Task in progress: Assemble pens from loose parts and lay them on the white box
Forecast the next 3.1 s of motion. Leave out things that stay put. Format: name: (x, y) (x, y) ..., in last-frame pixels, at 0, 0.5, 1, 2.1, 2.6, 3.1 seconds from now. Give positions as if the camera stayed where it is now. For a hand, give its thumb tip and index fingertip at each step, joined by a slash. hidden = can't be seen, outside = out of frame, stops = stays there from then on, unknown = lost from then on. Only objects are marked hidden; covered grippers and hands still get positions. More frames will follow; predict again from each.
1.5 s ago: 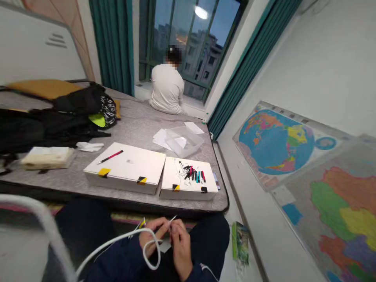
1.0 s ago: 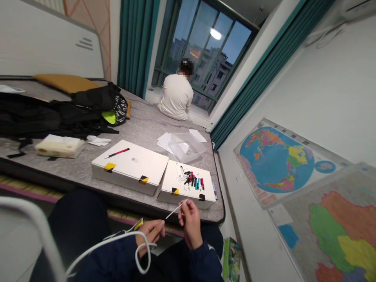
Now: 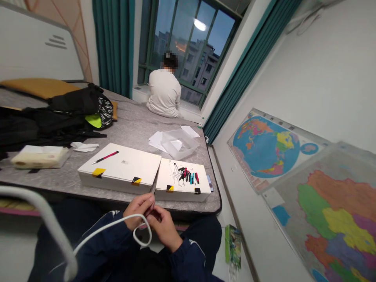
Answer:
teal and black pen barrel: hidden hidden (168, 208) (176, 216) (181, 202) (177, 184)
left hand: (155, 197)/(150, 210) (160, 198)/(157, 211) (163, 206)/(161, 209) (169, 210)/(161, 227) (165, 206)/(161, 223) (168, 209)/(162, 224)
right hand: (147, 217)/(144, 213) (162, 214)/(155, 217) (170, 209)/(169, 207) (176, 209)/(174, 209) (185, 205)/(176, 207) (171, 188)/(170, 188)

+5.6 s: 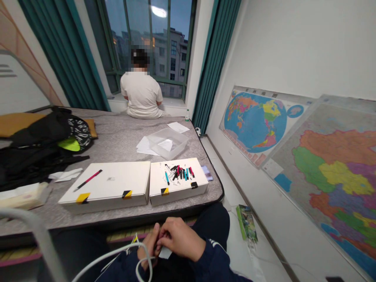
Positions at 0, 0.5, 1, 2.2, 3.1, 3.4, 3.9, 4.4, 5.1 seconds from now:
left hand: (162, 224)/(159, 248) (164, 226)/(161, 248) (159, 223)/(156, 248) (150, 216)/(149, 239) unknown
right hand: (160, 242)/(160, 242) (161, 243)/(161, 244) (162, 241)/(161, 242) (183, 176)/(181, 177) (153, 234)/(152, 236) (170, 185)/(170, 186) (177, 175)/(178, 168) (167, 204)/(165, 202) (162, 195)/(160, 192)

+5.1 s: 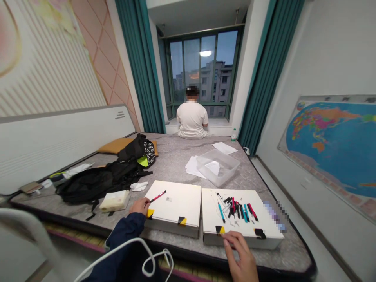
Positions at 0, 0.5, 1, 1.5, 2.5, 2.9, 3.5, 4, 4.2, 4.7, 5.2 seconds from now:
red and black pen: (157, 197) (177, 227) outside outside outside outside outside outside outside outside outside
left hand: (148, 203)/(149, 202) (160, 231)/(157, 227) outside outside outside outside outside outside outside outside outside
right hand: (225, 243)/(221, 236) (224, 255)/(222, 240) outside/(221, 274) outside outside outside outside (232, 275)/outside (231, 275)/outside (228, 278)/outside outside

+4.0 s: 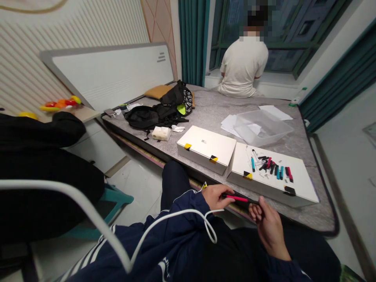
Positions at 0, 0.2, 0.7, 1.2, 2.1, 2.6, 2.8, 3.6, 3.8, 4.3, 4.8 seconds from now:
red and black pen: (239, 199) (238, 200) (241, 199) (246, 211) (238, 194) (236, 200) (238, 200) (239, 203) (236, 200) (239, 202) (243, 205)
left hand: (235, 200)/(234, 194) (237, 203)/(237, 196) (242, 203)/(238, 196) (260, 216)/(265, 213) (229, 188)/(223, 195) (235, 203)/(233, 191) (236, 201)/(234, 199) (238, 203)/(237, 205) (237, 203)/(234, 203) (242, 206)/(239, 207) (244, 204)/(243, 211)
right hand: (260, 197)/(261, 214) (259, 197)/(260, 215) (254, 198)/(251, 210) (245, 198)/(242, 206) (261, 202)/(257, 210) (262, 203)/(258, 212) (261, 202)/(258, 213) (258, 202)/(256, 212) (256, 204)/(252, 207) (260, 205)/(257, 203) (286, 184)/(285, 183)

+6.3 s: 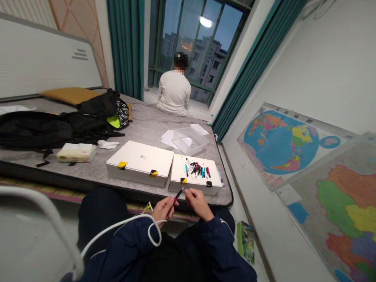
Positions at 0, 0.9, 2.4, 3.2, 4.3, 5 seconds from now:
red and black pen: (176, 199) (182, 212) (181, 212) (180, 209) (181, 212) (180, 208)
left hand: (174, 198)/(177, 206) (183, 211)/(178, 219) (180, 208)/(181, 217) (183, 211)/(180, 211) (181, 207)/(180, 216) (182, 208)/(181, 213)
right hand: (187, 189)/(187, 200) (188, 204)/(191, 215) (187, 204)/(190, 214) (185, 203)/(187, 212) (188, 203)/(187, 207) (192, 199)/(187, 196)

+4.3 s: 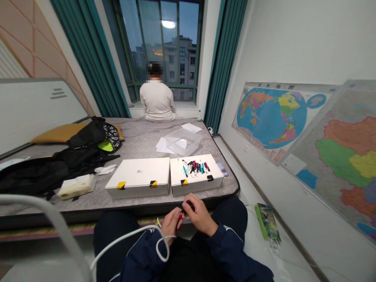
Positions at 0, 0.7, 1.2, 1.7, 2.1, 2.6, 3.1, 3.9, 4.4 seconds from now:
red and black pen: (181, 213) (179, 210) (180, 209) (180, 210) (180, 208) (179, 213) (174, 206) (180, 207) (174, 204)
black pen grip section: hidden (185, 199) (185, 199) (188, 198) (188, 197) (205, 166) hidden hidden hidden
left hand: (180, 209)/(182, 217) (181, 209)/(183, 214) (181, 207)/(184, 213) (182, 208)/(183, 216) (181, 207)/(178, 218) (181, 209)/(179, 221) (174, 203)/(176, 214) (178, 204)/(181, 215) (174, 203)/(177, 210)
right hand: (184, 203)/(185, 207) (187, 198)/(183, 197) (186, 198)/(184, 199) (190, 195)/(187, 196) (190, 196)/(188, 198) (204, 168)/(204, 166) (201, 161)/(202, 160) (183, 192)/(182, 197) (187, 166)/(190, 168)

